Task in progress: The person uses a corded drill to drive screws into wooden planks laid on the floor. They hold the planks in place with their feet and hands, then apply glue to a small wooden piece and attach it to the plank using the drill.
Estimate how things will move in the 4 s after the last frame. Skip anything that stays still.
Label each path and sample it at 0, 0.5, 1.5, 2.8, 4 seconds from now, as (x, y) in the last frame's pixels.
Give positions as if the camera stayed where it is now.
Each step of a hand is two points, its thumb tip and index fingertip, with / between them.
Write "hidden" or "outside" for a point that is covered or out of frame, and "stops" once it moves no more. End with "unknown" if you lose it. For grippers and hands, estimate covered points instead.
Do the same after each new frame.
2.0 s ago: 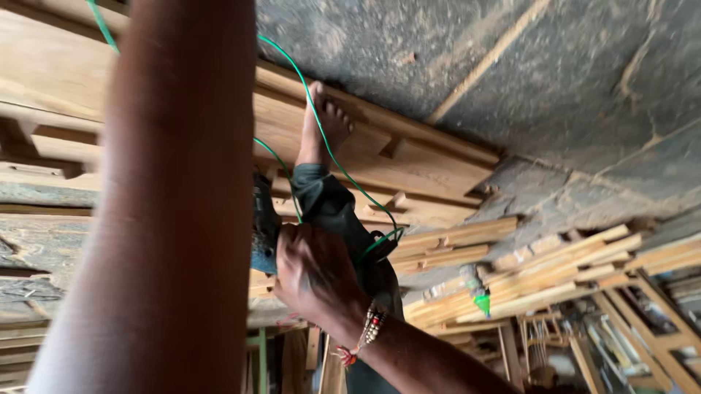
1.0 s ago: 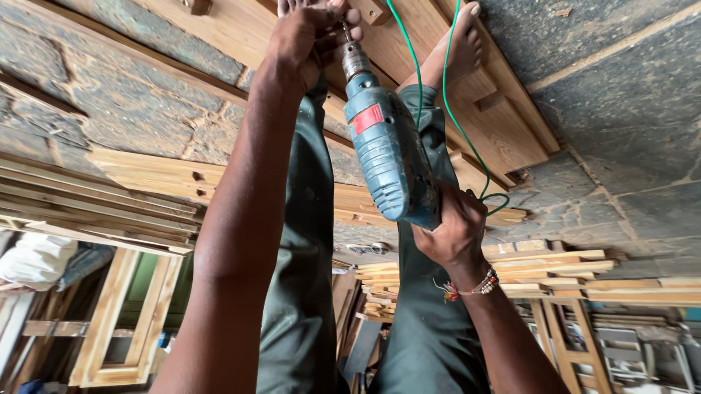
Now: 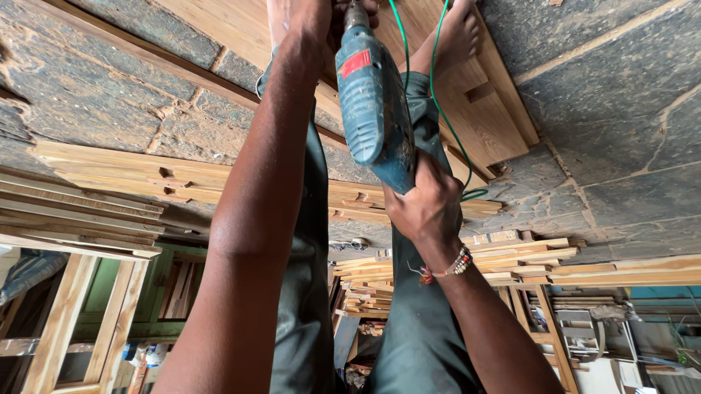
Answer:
teal corded drill: (370, 98) (367, 84) (359, 55) (357, 47) (574, 189)
left hand: outside outside (384, 72)/(380, 51) (362, 47)/(358, 28) (392, 150)/(383, 121)
right hand: (386, 171)/(403, 160) (381, 156)/(394, 149) (376, 144)/(401, 133) (387, 126)/(400, 109) (607, 237)/(625, 217)

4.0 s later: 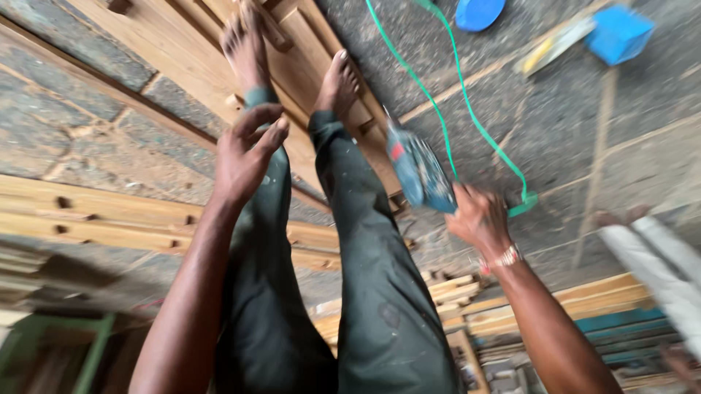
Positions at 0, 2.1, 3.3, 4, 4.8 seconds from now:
teal corded drill: (414, 164) (396, 102) (392, 78) stops
small bevelled wooden piece: hidden hidden (389, 113) (403, 112) (414, 119)
left hand: (286, 124)/(282, 111) (344, 56)/(341, 64) (413, 136)/(403, 131) (425, 133)/(414, 130) (432, 141)/(417, 117)
right hand: (450, 210)/(455, 192) (405, 147)/(418, 124) outside outside unknown

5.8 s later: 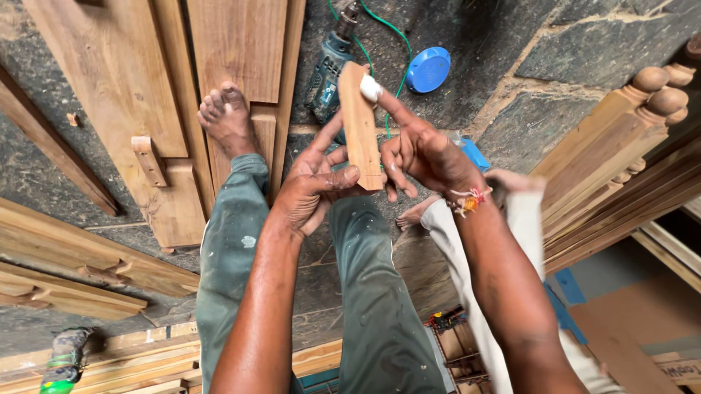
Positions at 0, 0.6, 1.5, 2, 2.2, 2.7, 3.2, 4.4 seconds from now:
small bevelled wooden piece: (360, 127) (336, 116) (344, 119) (347, 119) (344, 116) (340, 116) (343, 115) (335, 133)
left hand: (355, 173)/(347, 110) (334, 165)/(326, 105) (334, 167)/(335, 109) (336, 166)/(336, 112) (337, 164)/(333, 108) (337, 159)/(330, 109) (341, 157)/(334, 107) (341, 177)/(313, 123)
right hand: (438, 138)/(372, 94) (383, 243)/(357, 172) (387, 156)/(360, 103) (406, 141)/(355, 103) (422, 184)/(360, 149) (506, 29)/outside (520, 41)/outside (357, 124)/(378, 89)

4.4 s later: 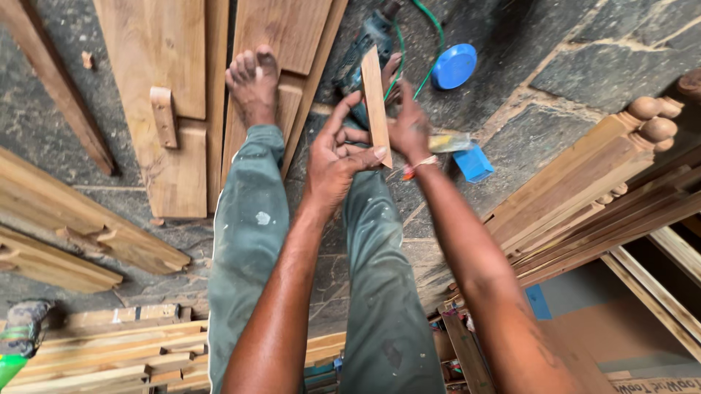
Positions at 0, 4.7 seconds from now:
teal corded drill: (357, 60) (361, 99)
left hand: (377, 150)/(352, 95) (305, 69)/(296, 65)
right hand: (379, 111)/(405, 78) (379, 142)/(396, 107)

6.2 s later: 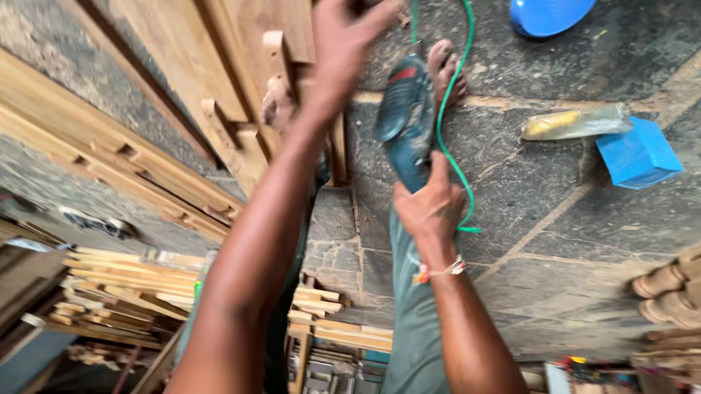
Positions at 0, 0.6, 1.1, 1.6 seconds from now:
teal corded drill: (405, 112) (367, 193) (423, 245) (365, 231)
left hand: (404, 4)/outside (294, 78)/(307, 83) (309, 84)/(321, 76) (308, 87)/(317, 89)
right hand: (402, 178)/(430, 153) (381, 260)/(398, 224) (441, 293)/(461, 264) (397, 288)/(404, 247)

